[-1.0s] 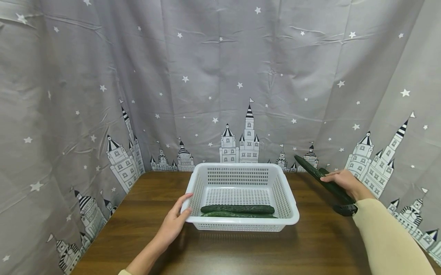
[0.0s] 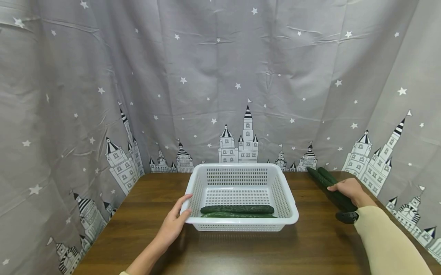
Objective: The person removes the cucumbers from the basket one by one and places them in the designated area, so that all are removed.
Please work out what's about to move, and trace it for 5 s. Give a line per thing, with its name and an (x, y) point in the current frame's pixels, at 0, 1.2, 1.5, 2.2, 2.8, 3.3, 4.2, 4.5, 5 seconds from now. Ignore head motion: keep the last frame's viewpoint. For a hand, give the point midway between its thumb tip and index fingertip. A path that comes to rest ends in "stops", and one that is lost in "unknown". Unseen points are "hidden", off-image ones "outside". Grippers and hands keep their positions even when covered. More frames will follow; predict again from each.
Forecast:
right hand: (323, 190) (325, 191) (321, 183) (296, 172) (278, 170) (258, 169) (234, 180) (229, 186) (225, 193)

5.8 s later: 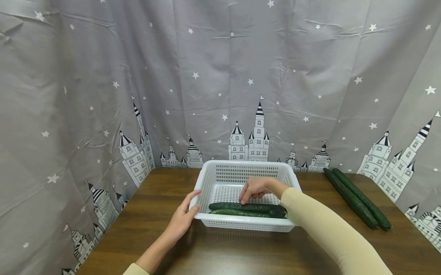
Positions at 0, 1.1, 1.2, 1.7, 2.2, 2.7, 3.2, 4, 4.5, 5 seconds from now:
dark green cucumber: (246, 206) (247, 207) (247, 205) (247, 202) (248, 197) (247, 197) (247, 200) (248, 194) stops
right hand: (232, 202) (238, 203) (238, 201) (238, 197) (238, 191) (233, 195) (241, 200) (241, 193) stops

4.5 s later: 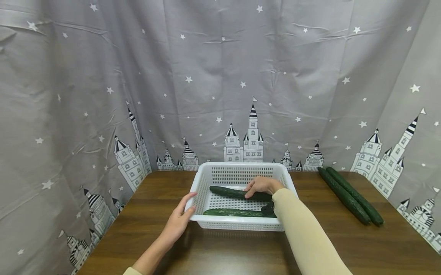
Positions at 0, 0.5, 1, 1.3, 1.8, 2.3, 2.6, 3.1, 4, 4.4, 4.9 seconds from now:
dark green cucumber: (243, 195) (244, 194) (243, 190) (243, 187) (246, 175) (257, 162) (268, 160) (285, 159) (311, 169) (317, 175) (322, 180)
right hand: (237, 194) (238, 193) (236, 190) (236, 186) (240, 174) (251, 162) (261, 159) (277, 158) (300, 167) (306, 174) (312, 179)

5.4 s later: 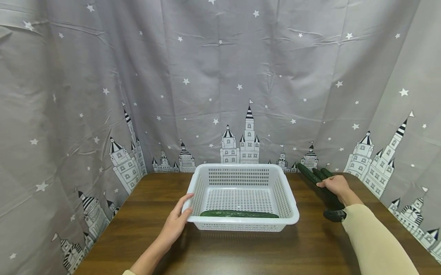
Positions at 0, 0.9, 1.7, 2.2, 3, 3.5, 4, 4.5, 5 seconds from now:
right hand: (311, 187) (314, 190) (315, 191) (314, 190) (297, 176) (276, 172) (262, 170) (247, 179) (239, 193)

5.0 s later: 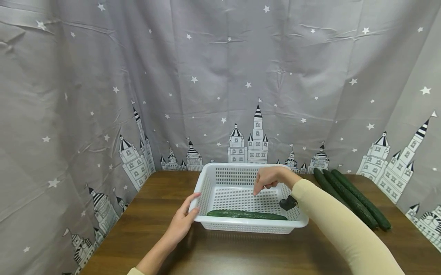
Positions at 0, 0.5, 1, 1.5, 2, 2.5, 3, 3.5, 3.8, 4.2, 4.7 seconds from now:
glossy green cucumber with a thick end: (247, 215) (247, 215) (247, 215) (248, 210) (248, 198) (248, 198) (248, 198) (248, 198) (248, 198) (248, 196) (250, 191)
right hand: (246, 194) (246, 207) (249, 215) (250, 208) (249, 198) (245, 197) (244, 196) (244, 197) (244, 197) (244, 195) (245, 190)

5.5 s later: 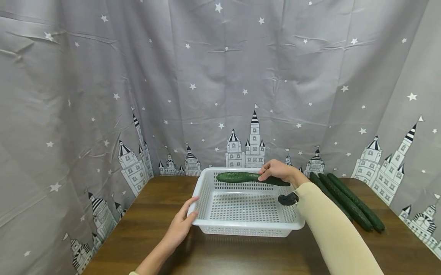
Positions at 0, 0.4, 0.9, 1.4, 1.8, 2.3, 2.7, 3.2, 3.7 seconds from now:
glossy green cucumber with a thick end: (254, 177) (270, 167) (289, 165) (303, 166) (313, 172) (319, 181) (320, 186) (319, 193) (318, 197)
right hand: (250, 177) (265, 167) (283, 165) (296, 166) (305, 171) (310, 181) (311, 190) (309, 196) (309, 199)

